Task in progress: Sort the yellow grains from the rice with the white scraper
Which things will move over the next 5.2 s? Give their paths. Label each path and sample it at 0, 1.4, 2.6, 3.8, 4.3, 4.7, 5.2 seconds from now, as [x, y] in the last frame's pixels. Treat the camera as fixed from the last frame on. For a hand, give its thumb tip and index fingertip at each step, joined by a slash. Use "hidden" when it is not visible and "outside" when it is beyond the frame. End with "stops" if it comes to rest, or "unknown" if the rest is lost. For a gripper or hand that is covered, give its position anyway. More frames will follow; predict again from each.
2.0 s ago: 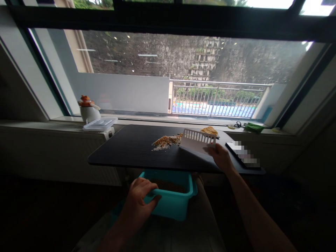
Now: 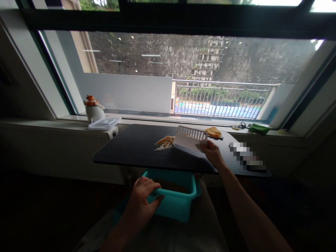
white slotted scraper: [191, 139] [187, 139] [186, 139] [181, 141] [184, 141] [187, 139] [193, 139]
teal plastic bin: [171, 195] [170, 195] [168, 195] [167, 193] [167, 192] [167, 193] [167, 189]
right hand: [199, 143]/[199, 143] [195, 143]/[195, 142] [194, 143]/[194, 142] [191, 145]/[191, 142] [193, 144]/[192, 142] [196, 142]/[196, 141] [201, 144]/[201, 143]

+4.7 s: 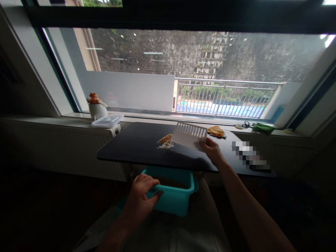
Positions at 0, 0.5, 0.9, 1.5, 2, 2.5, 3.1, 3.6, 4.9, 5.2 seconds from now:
white slotted scraper: [189, 137] [195, 136] [189, 136] [183, 138] [185, 136] [183, 137] [186, 136] [181, 138] [174, 142] [183, 144]
teal plastic bin: [169, 190] [169, 185] [167, 184] [165, 182] [165, 182] [164, 182] [163, 187] [164, 189] [157, 189] [158, 188]
right hand: [198, 140]/[199, 139] [204, 142]/[203, 141] [198, 140]/[197, 140] [194, 139]/[192, 139] [194, 139]/[193, 138] [193, 140]/[192, 138] [196, 139]/[194, 137] [192, 140]/[191, 139] [184, 149]/[183, 146] [194, 150]/[193, 150]

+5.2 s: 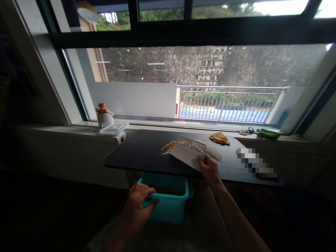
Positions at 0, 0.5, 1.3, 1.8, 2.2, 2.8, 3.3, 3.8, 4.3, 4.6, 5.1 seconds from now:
white slotted scraper: [187, 152] [188, 145] [188, 148] [184, 154] [171, 155] [186, 144] [185, 147] [186, 149] [177, 157] [183, 147] [190, 150]
teal plastic bin: [163, 197] [166, 197] [166, 197] [163, 198] [145, 196] [155, 199] [162, 199] stops
left hand: [156, 197]/[157, 195] [159, 197]/[159, 194] [159, 195]/[159, 194] [154, 197]/[155, 195] [137, 199]/[137, 195] [146, 200]/[147, 199] [153, 200]/[153, 198] stops
right hand: [198, 158]/[197, 158] [197, 151]/[197, 151] [198, 153]/[197, 152] [195, 160]/[194, 158] [182, 160]/[181, 158] [193, 150]/[194, 151] [195, 152]/[195, 153] [197, 154]/[197, 155] [191, 159]/[189, 157] [192, 155]/[192, 153] [198, 157]/[197, 157]

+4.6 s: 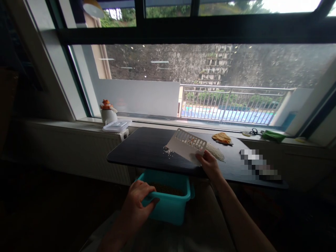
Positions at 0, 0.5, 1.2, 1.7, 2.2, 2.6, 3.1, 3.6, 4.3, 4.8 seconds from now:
white slotted scraper: [186, 146] [192, 148] [204, 147] [195, 154] [216, 150] [226, 150] [225, 152] [202, 146] [193, 161] [205, 150]
teal plastic bin: [165, 197] [163, 195] [177, 198] [176, 198] [172, 198] [194, 204] [212, 207] [181, 199] [169, 198] [169, 197]
left hand: [156, 197]/[157, 194] [156, 196]/[156, 194] [166, 197]/[168, 195] [165, 197]/[167, 194] [163, 196]/[163, 195] [184, 202]/[186, 202] [199, 204]/[201, 202] [170, 197]/[172, 196] [159, 198]/[160, 196] [161, 197]/[161, 195]
right hand: [195, 154]/[195, 151] [201, 156]/[200, 156] [213, 156]/[213, 154] [206, 161]/[205, 160] [226, 161]/[225, 160] [237, 161]/[237, 161] [235, 162]/[234, 162] [212, 149]/[212, 149] [206, 168]/[203, 163] [213, 157]/[212, 158]

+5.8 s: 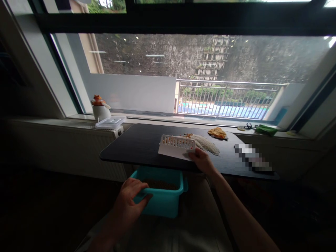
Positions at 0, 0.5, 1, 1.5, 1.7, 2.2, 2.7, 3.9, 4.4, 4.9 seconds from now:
white slotted scraper: [177, 147] [191, 139] [187, 142] [184, 137] [183, 137] [181, 137] [180, 141] [189, 138] [189, 138] [202, 152]
teal plastic bin: [158, 191] [158, 190] [158, 191] [158, 191] [158, 190] [159, 190] [159, 190] [166, 191] [167, 191] [178, 195]
pile of yellow grains and rice: [173, 141] [168, 141] [165, 141] [164, 142] [164, 143] [162, 143] [161, 144] [166, 141] [166, 141] [173, 140]
left hand: [150, 192]/[150, 189] [150, 192]/[151, 190] [150, 192]/[151, 190] [148, 191]/[150, 189] [149, 191]/[151, 189] [151, 191]/[151, 189] [150, 190]/[151, 189] [156, 190]/[157, 189] [157, 191]/[158, 190] [169, 194]/[170, 193]
right hand: [188, 154]/[187, 154] [200, 144]/[199, 145] [196, 147]/[196, 148] [193, 143]/[192, 143] [192, 142]/[192, 142] [190, 142]/[190, 142] [191, 146]/[190, 146] [197, 141]/[197, 142] [197, 142]/[197, 141] [215, 158]/[213, 154]

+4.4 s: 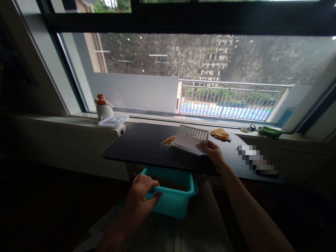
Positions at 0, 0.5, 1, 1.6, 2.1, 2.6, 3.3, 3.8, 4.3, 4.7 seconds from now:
white slotted scraper: [192, 139] [205, 153] [182, 153] [189, 139] [185, 144] [188, 135] [184, 138] [188, 137] [185, 136] [187, 140]
teal plastic bin: [169, 191] [180, 195] [171, 194] [169, 192] [169, 192] [169, 193] [168, 192] [167, 190] [164, 190] [161, 189]
pile of yellow grains and rice: [169, 141] [176, 140] [176, 140] [169, 141] [165, 142] [168, 143] [166, 143] stops
left hand: [159, 190]/[160, 190] [171, 194]/[172, 193] [162, 194]/[164, 193] [159, 193]/[160, 192] [159, 193]/[160, 192] [158, 192]/[160, 191] [159, 191]/[159, 190] [157, 190]/[159, 189] [156, 190]/[157, 189] [153, 190]/[154, 188]
right hand: [200, 143]/[200, 142] [218, 159]/[215, 155] [196, 156]/[194, 154] [197, 143]/[197, 142] [196, 150]/[194, 148] [197, 140]/[196, 141] [193, 143]/[193, 142] [196, 142]/[195, 141] [194, 141]/[194, 141] [198, 145]/[197, 142]

